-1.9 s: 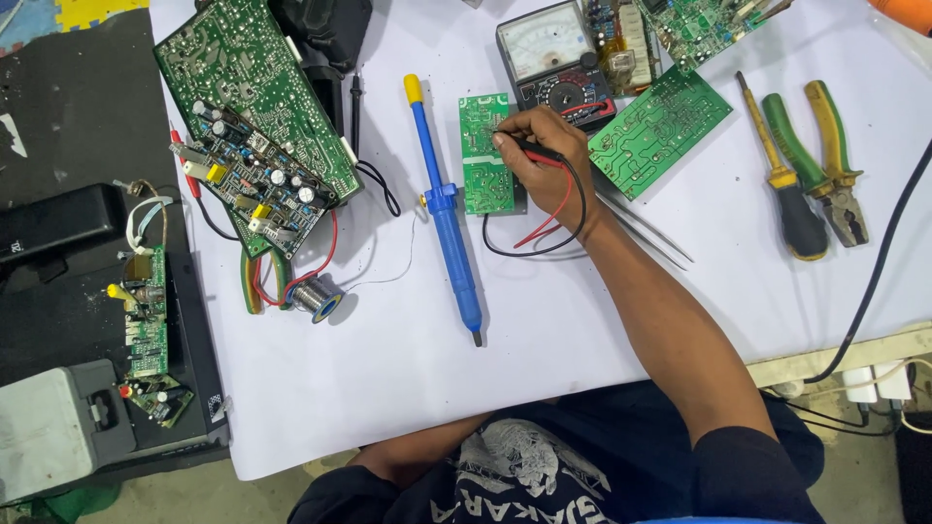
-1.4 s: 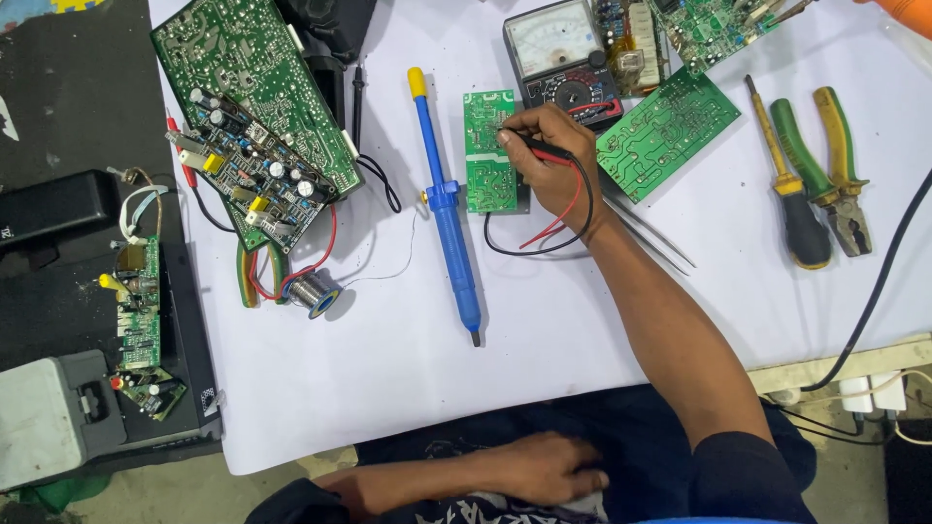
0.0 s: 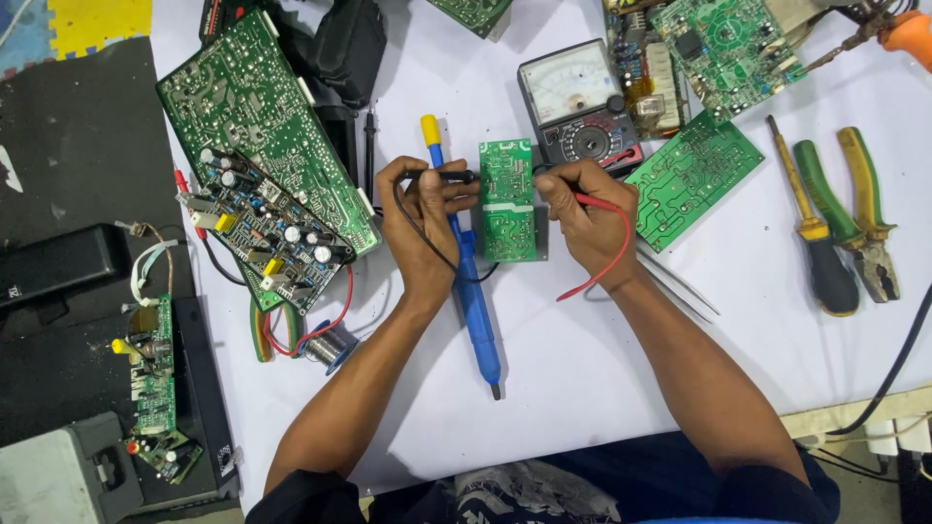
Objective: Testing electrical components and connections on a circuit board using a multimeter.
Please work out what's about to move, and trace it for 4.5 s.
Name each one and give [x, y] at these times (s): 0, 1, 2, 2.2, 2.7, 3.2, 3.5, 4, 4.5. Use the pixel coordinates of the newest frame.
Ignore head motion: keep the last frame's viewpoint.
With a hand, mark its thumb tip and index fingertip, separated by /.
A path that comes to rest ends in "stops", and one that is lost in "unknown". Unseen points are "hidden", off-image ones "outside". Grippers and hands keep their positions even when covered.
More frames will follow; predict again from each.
black multimeter probe: [446, 176] [452, 198] [459, 205] stops
red multimeter probe: [585, 199] [546, 202] [552, 200] [553, 192] [550, 202] [556, 197] [559, 200] [558, 199] [563, 192]
left hand: [430, 179]/[426, 168] [477, 187]/[470, 183] [485, 190]/[479, 185] stops
right hand: [540, 177]/[542, 187] [524, 195]/[523, 182] [528, 189]/[529, 178] [533, 183]/[533, 172] [530, 194]/[531, 180] [533, 185]/[533, 179] [534, 186]/[535, 179] [533, 186]/[536, 179] [538, 178]/[539, 171]

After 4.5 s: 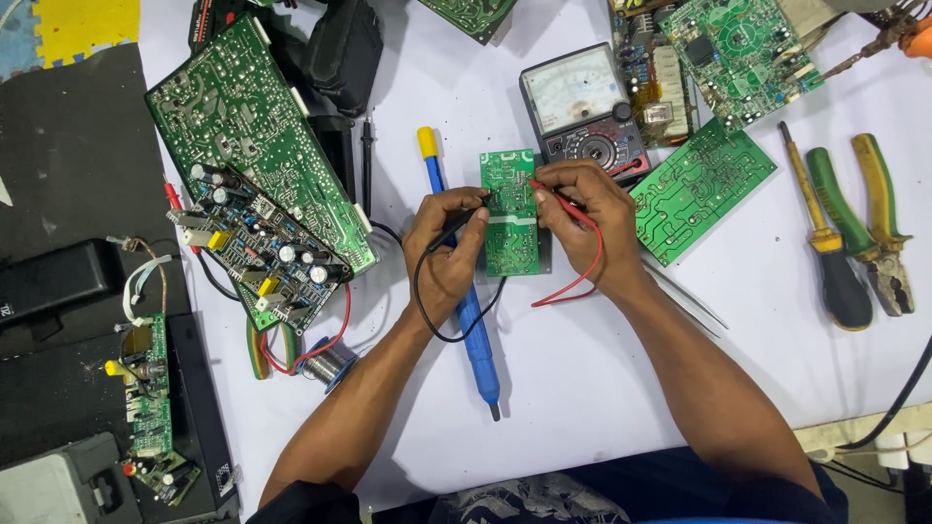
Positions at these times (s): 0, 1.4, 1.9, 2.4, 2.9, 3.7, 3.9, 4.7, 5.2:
black multimeter probe: [457, 223] [462, 232] [466, 230] [470, 230] [470, 231] [475, 233] [476, 234] [468, 232] [467, 239]
red multimeter probe: [566, 205] [557, 216] [561, 212] [560, 214] [564, 212] [564, 219] [564, 217] [559, 226] [569, 218]
left hand: [482, 209]/[477, 206] [488, 216]/[485, 211] [488, 215]/[483, 209] [492, 216]/[488, 206] [492, 215]/[489, 205] [498, 217]/[498, 208] [499, 217]/[498, 208] [492, 216]/[489, 206] [491, 221]/[493, 215]
right hand: [540, 191]/[542, 183] [537, 209]/[536, 197] [536, 204]/[535, 195] [536, 203]/[537, 193] [537, 199]/[538, 189] [535, 209]/[534, 202] [534, 206]/[534, 199] [532, 212]/[531, 202] [538, 213]/[537, 207]

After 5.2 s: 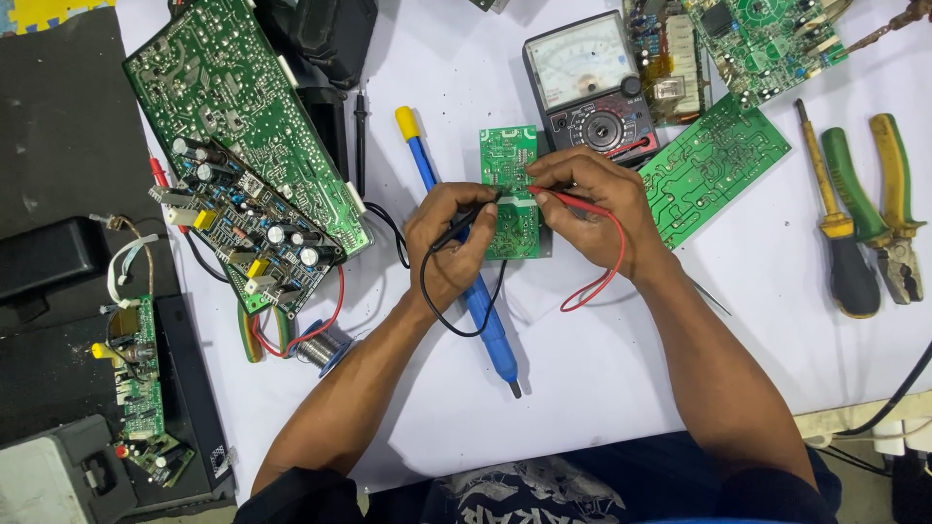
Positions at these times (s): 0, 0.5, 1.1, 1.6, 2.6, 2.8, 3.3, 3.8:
red multimeter probe: [571, 199] [574, 200] [559, 202] [556, 203] [554, 208] [556, 198] stops

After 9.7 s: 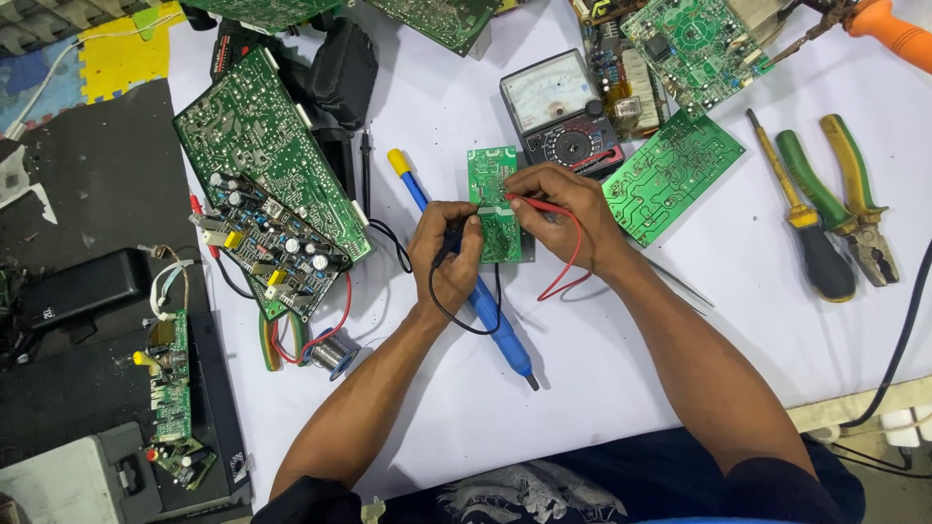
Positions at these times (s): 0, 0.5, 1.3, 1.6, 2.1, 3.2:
black multimeter probe: [449, 242] [456, 241] [455, 244] [455, 241] [458, 242] [468, 244]
left hand: [470, 215]/[474, 212] [473, 215]/[476, 208] [476, 215]/[480, 212] [473, 213]/[476, 207] [481, 217]/[484, 214] [492, 223]/[495, 206]

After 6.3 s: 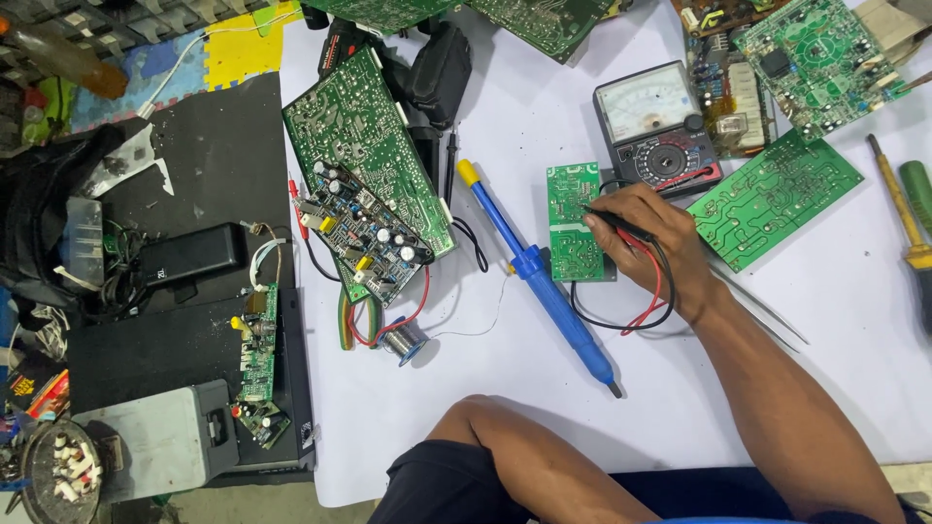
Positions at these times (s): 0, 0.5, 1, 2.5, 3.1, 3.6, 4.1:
black multimeter probe: [617, 221] [618, 223] [620, 222] [614, 243] [533, 214] [522, 207] [537, 216]
red multimeter probe: [628, 237] [626, 239] [629, 237] [626, 262] [624, 216] [546, 249] [546, 247]
metal tweezers: [757, 304] [757, 304] [757, 304] [757, 304] [757, 304] [757, 304] [724, 281]
right hand: [588, 214]/[590, 208] [587, 216]/[591, 208] [586, 215]/[590, 208] [592, 232]/[600, 214] [593, 213]/[595, 190] [605, 245]/[583, 214] [724, 291]/[730, 281]

